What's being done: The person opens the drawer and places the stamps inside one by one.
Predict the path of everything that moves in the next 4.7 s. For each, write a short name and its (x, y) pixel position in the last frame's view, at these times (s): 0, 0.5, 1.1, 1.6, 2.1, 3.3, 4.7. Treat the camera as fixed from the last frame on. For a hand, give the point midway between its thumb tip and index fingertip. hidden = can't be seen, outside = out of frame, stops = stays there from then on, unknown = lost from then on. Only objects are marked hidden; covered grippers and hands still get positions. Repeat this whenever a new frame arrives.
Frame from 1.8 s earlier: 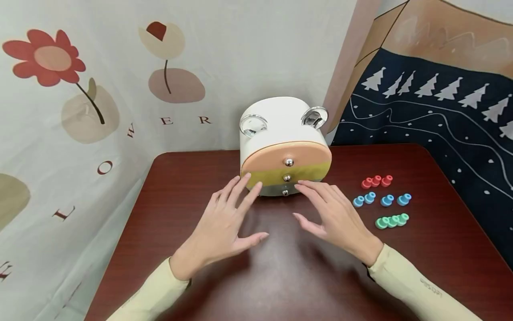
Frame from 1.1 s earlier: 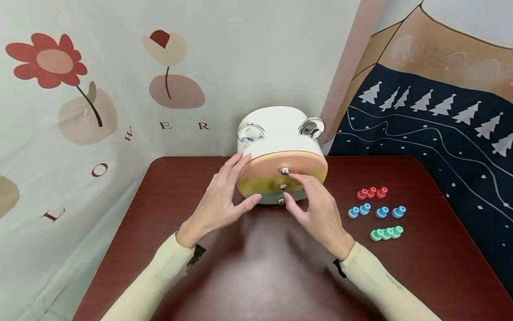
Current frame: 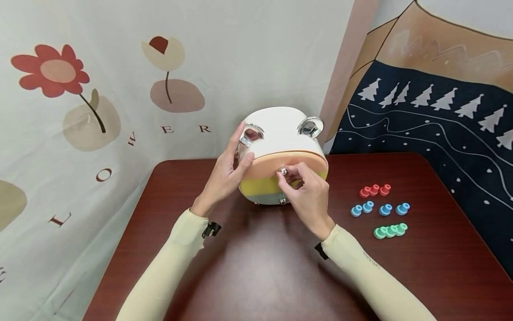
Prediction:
peach drawer with silver knob: (284, 164) (285, 169) (287, 177) (292, 189) stops
left hand: (241, 139) (245, 144) (252, 157) (258, 165) stops
right hand: (276, 173) (278, 183) (282, 195) (287, 213) (291, 218) (367, 227) (375, 236)

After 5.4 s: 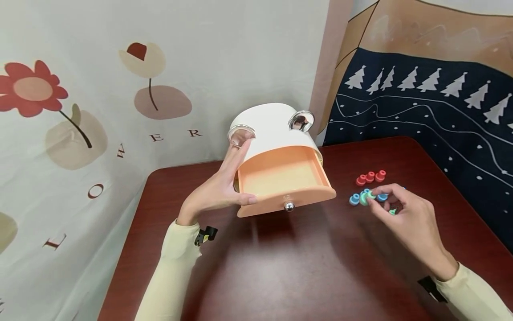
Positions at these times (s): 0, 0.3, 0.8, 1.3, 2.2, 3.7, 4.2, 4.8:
green stamp: (366, 198) (358, 187) (334, 168) (300, 165) (264, 176) stops
right hand: (366, 200) (358, 188) (335, 168) (297, 165) (257, 176) (298, 160) (329, 165) (351, 178)

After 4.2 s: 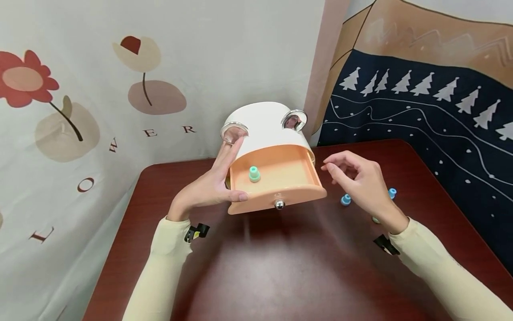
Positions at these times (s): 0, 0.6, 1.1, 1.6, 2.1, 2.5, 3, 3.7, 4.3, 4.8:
green stamp: (377, 219) (377, 219) (377, 219) (377, 219) (377, 219) (377, 219) (379, 220) (375, 222) (365, 210) (354, 199)
right hand: (320, 165) (342, 179) (359, 196) (362, 204) (368, 213) (372, 213) (375, 218) (372, 221) (363, 208) (350, 196)

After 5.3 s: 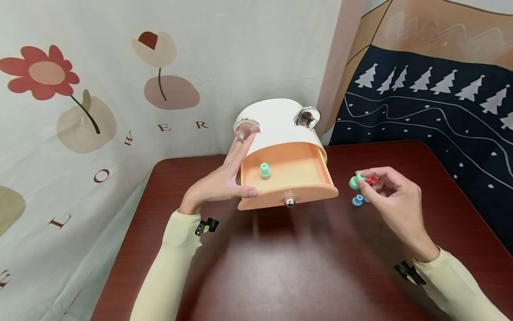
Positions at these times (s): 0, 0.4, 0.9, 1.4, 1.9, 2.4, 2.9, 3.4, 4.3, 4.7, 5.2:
green stamp: (356, 182) (339, 172) (330, 164) (306, 164) (293, 166) (284, 168) stops
right hand: (354, 180) (337, 169) (328, 161) (301, 162) (287, 164) (278, 167) (278, 164) (301, 155) (364, 169) (377, 180) (390, 198)

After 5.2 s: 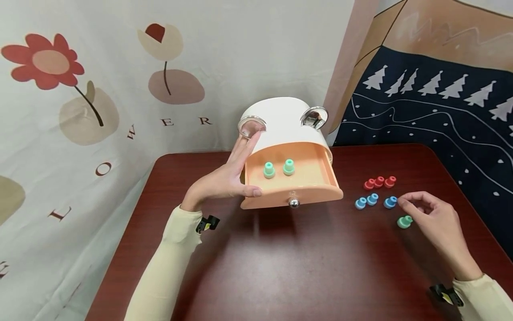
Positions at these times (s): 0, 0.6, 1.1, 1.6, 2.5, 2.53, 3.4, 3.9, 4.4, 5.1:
green stamp: (405, 222) (405, 222) (404, 223) (404, 223) (402, 221) (402, 220) (371, 195) (361, 182) (350, 170) (332, 160)
right hand: (395, 201) (401, 214) (400, 218) (402, 222) (399, 217) (399, 216) (365, 190) (356, 176) (345, 164) (323, 153)

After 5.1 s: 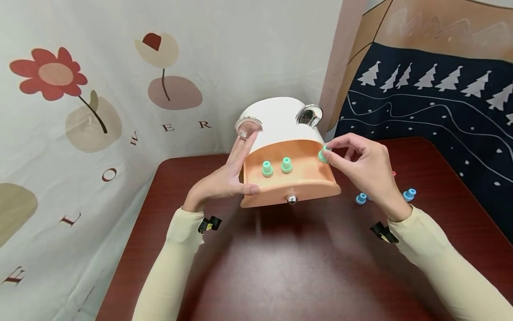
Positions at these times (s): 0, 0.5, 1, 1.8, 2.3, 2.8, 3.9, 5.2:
peach drawer with silver knob: (289, 175) (289, 175) (289, 175) (289, 175) (289, 175) (289, 175) (287, 168) (285, 155)
green stamp: (324, 155) (310, 158) (306, 161) (303, 158) (303, 158) (303, 158) (303, 158) hidden
left hand: (252, 157) (252, 157) (251, 157) (252, 157) (251, 157) (251, 157) (253, 151) (251, 146)
right hand: (319, 150) (304, 153) (299, 157) (315, 156) (314, 183) (298, 199) (285, 189) (278, 163)

